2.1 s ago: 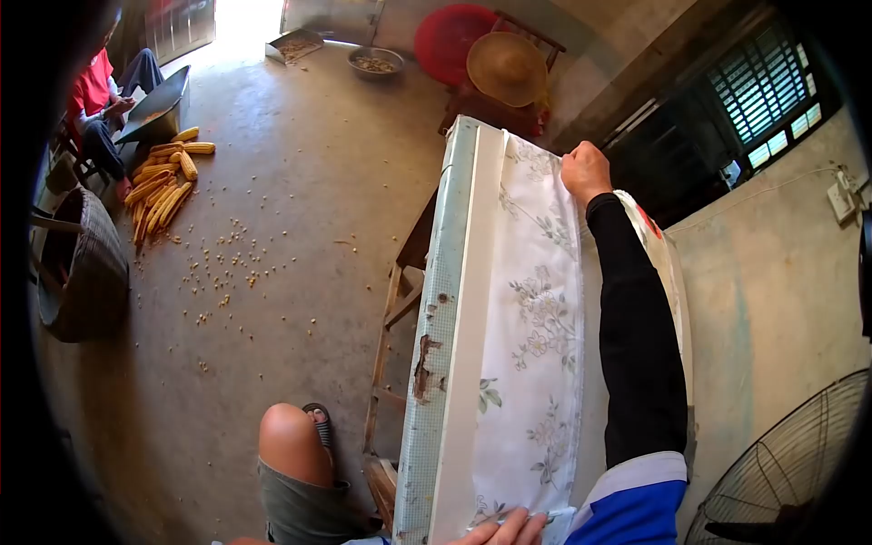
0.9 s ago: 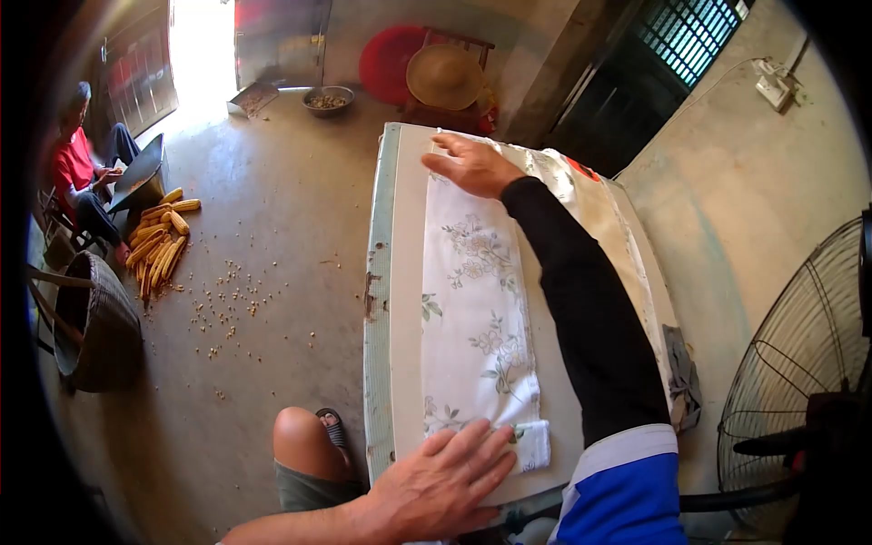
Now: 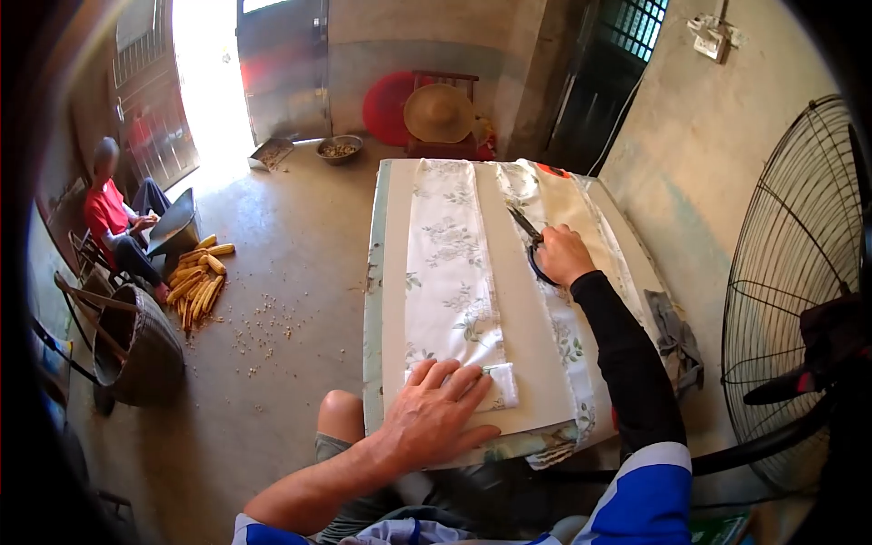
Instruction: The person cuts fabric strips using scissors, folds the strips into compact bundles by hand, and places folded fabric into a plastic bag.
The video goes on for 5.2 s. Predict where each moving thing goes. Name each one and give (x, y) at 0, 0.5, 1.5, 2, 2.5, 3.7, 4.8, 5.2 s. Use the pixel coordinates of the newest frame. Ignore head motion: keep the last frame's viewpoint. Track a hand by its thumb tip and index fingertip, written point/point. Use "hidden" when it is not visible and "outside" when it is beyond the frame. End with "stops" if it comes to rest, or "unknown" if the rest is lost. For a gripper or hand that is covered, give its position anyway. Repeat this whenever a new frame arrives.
wide white floral fabric strip: (450, 279) (448, 277) (442, 285) (453, 295) (451, 301) (444, 308) (447, 303) (448, 299)
black scissors: (535, 237) (541, 230) (443, 204) stops
left hand: (491, 432)/(484, 381) (495, 429)/(486, 380) (490, 432)/(484, 384) (485, 428)/(488, 384) (453, 410)/(471, 383) (415, 411)/(425, 391) (418, 388)/(403, 341) (444, 404)/(440, 358)
right hand: (534, 252)/(543, 241) (546, 244)/(556, 231) (476, 276)/(469, 255) (501, 407)/(493, 380) (497, 409)/(494, 389) (515, 402)/(505, 384) (504, 383)/(527, 350) (502, 380)/(520, 355)

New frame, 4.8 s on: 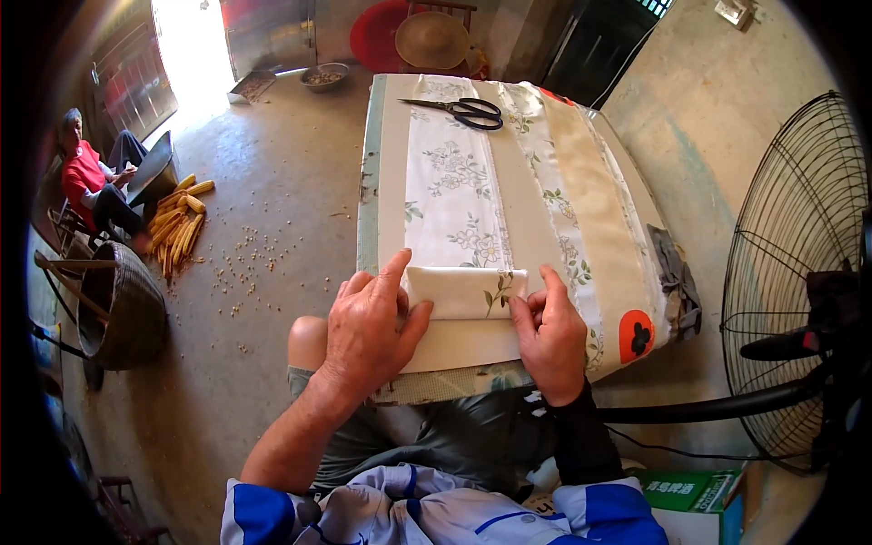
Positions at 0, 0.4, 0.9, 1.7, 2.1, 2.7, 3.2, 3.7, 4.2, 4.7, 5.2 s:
wide white floral fabric strip: (455, 211) (454, 209) (454, 207) (455, 204) (454, 220) (453, 231) (453, 225) (453, 211) (449, 208) (458, 204) (456, 208)
left hand: (421, 308)/(405, 253) (453, 325)/(452, 269) (491, 349)/(479, 282) (461, 359)/(440, 280) (456, 378)/(444, 318) (431, 369)/(434, 331) (416, 348)/(425, 313) (420, 316)/(405, 265) (415, 306)/(410, 268) (421, 311)/(419, 304) (439, 318)/(437, 295)
right hand: (513, 304)/(540, 269) (511, 301)/(532, 274) (497, 307)/(521, 265) (465, 374)/(486, 282) (481, 376)/(490, 317) (515, 359)/(504, 326) (521, 337)/(525, 296) (512, 310)/(547, 264) (506, 304)/(537, 261) (412, 379)/(437, 286) (465, 367)/(498, 280)

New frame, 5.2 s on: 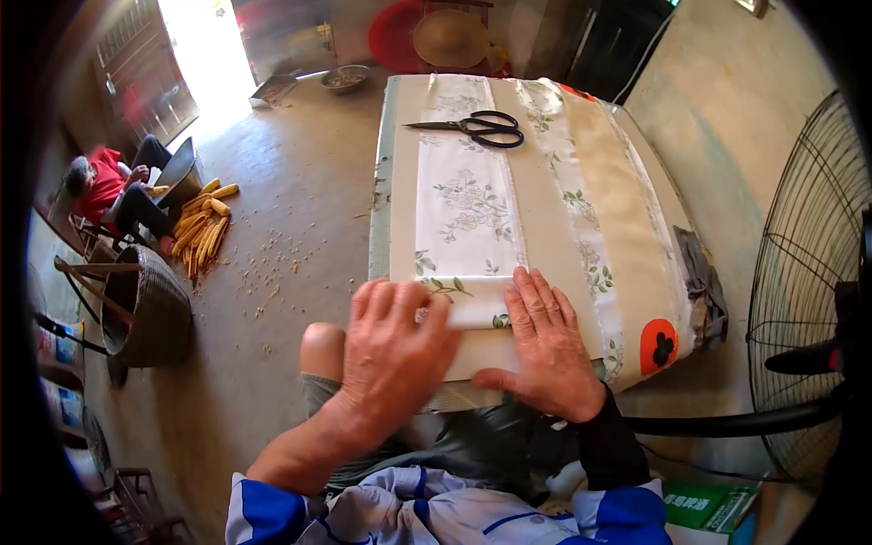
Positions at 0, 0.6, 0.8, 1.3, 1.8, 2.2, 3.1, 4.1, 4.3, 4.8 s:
wide white floral fabric strip: (466, 214) (462, 212) (464, 214) (464, 236) (465, 249) (462, 245) (459, 225) (471, 221) stops
left hand: (447, 329)/(444, 305) (510, 380)/(476, 288) (484, 368)/(443, 282) (465, 392)/(449, 331) (446, 384)/(445, 342) (429, 372)/(436, 337) (430, 320)/(409, 264) (432, 321)/(422, 311) (441, 326)/(436, 300) (499, 383)/(469, 292)
right hand: (475, 378)/(512, 288) (482, 370)/(510, 289) (475, 373)/(512, 289) (500, 385)/(511, 334) (529, 379)/(520, 341) (529, 359)/(533, 315) (515, 319)/(556, 268) (464, 387)/(510, 291) (468, 388)/(513, 293) (474, 379)/(512, 293)

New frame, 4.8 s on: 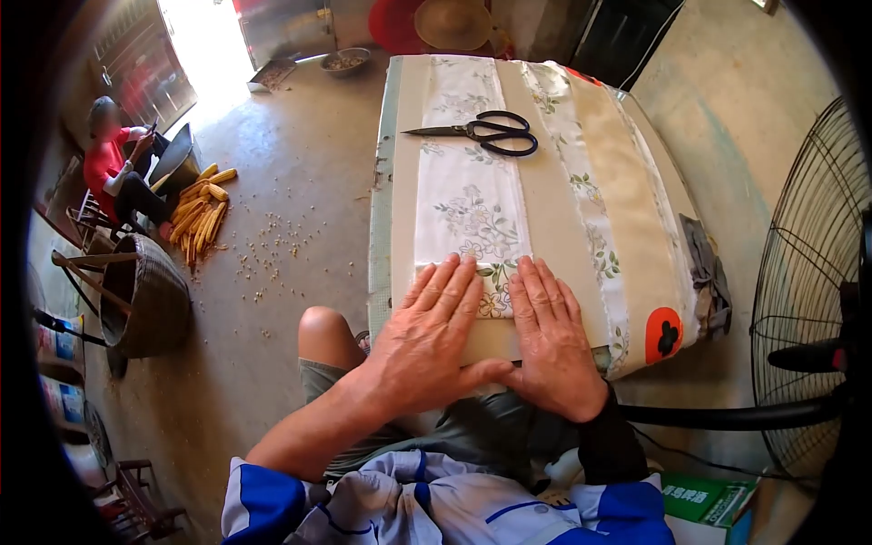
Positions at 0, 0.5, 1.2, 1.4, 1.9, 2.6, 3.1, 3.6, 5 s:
wide white floral fabric strip: (471, 200) (467, 206) (465, 220) (463, 214) (463, 203) (462, 198) (474, 197) (468, 198) (466, 224)
left hand: (504, 370)/(474, 275) (464, 361)/(449, 291) (436, 360)/(437, 311) (426, 344)/(431, 301) (428, 310)/(408, 250) (425, 301)/(425, 276) (432, 302)/(429, 280) (527, 370)/(521, 293) (451, 371)/(450, 322)
right hand: (478, 365)/(518, 276) (488, 369)/(515, 299) (535, 352)/(526, 313) (534, 337)/(535, 295) (526, 309)/(555, 263) (508, 298)/(541, 252) (441, 372)/(483, 270) (472, 359)/(506, 272) (520, 363)/(513, 318)

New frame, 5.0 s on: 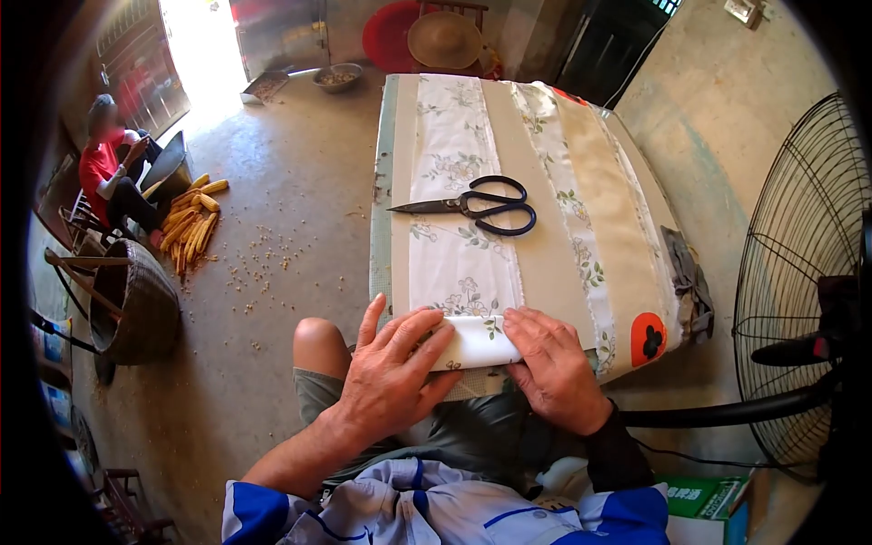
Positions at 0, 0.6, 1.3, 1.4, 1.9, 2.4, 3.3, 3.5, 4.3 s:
wide white floral fabric strip: (463, 238) (460, 229) (459, 225) (459, 225) (459, 223) (464, 225) (450, 188) (444, 196) (448, 186)
black scissors: (462, 206) (462, 206) (462, 206) (462, 206) (462, 206) (462, 206) (458, 205) (456, 172) (443, 96)
left hand: (450, 376)/(449, 329) (428, 341)/(432, 301) (429, 310)/(412, 253) (426, 310)/(412, 254) (492, 354)/(479, 285) (473, 352)/(475, 285) (493, 359)/(473, 290) stops
right hand: (514, 367)/(508, 324) (523, 333)/(530, 289) (507, 310)/(547, 262) (507, 309)/(546, 260) (507, 305)/(541, 259) (450, 365)/(478, 276) (472, 226)/(468, 190) (469, 191)/(467, 167) (437, 108)/(447, 100)

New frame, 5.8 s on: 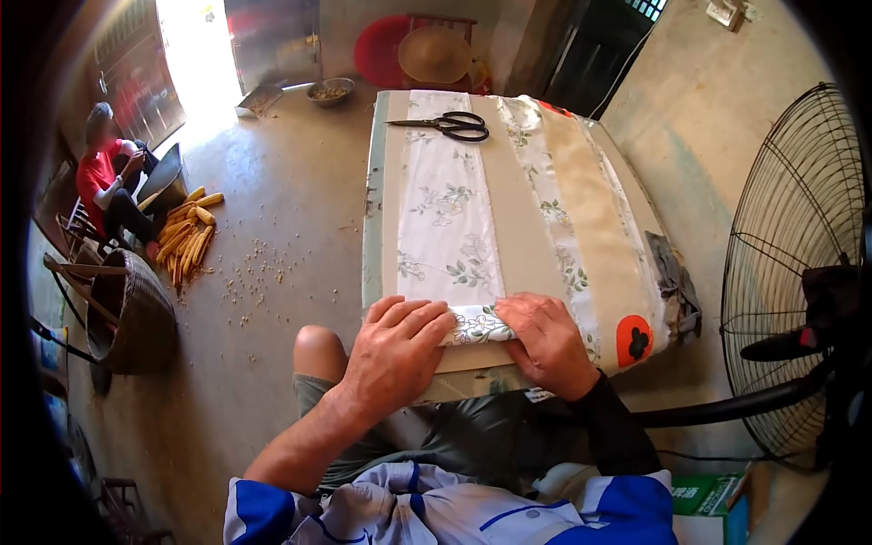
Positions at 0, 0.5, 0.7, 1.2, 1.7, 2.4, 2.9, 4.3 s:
wide white floral fabric strip: (447, 228) (443, 211) (443, 209) (440, 206) (442, 209) (440, 211) (444, 239) (441, 221)
left hand: (436, 344)/(452, 316) (413, 315)/(404, 273) (414, 306)/(394, 258) (413, 303)/(390, 254) (501, 355)/(479, 278) (460, 351)/(432, 282) (447, 389)/(440, 334) (411, 318)/(388, 266)
right hand: (509, 340)/(501, 308) (506, 311)/(517, 266) (502, 303)/(524, 255) (494, 293)/(490, 268) (493, 294)/(486, 270) (492, 307)/(486, 284) (493, 383)/(495, 335) (492, 313)/(522, 274)

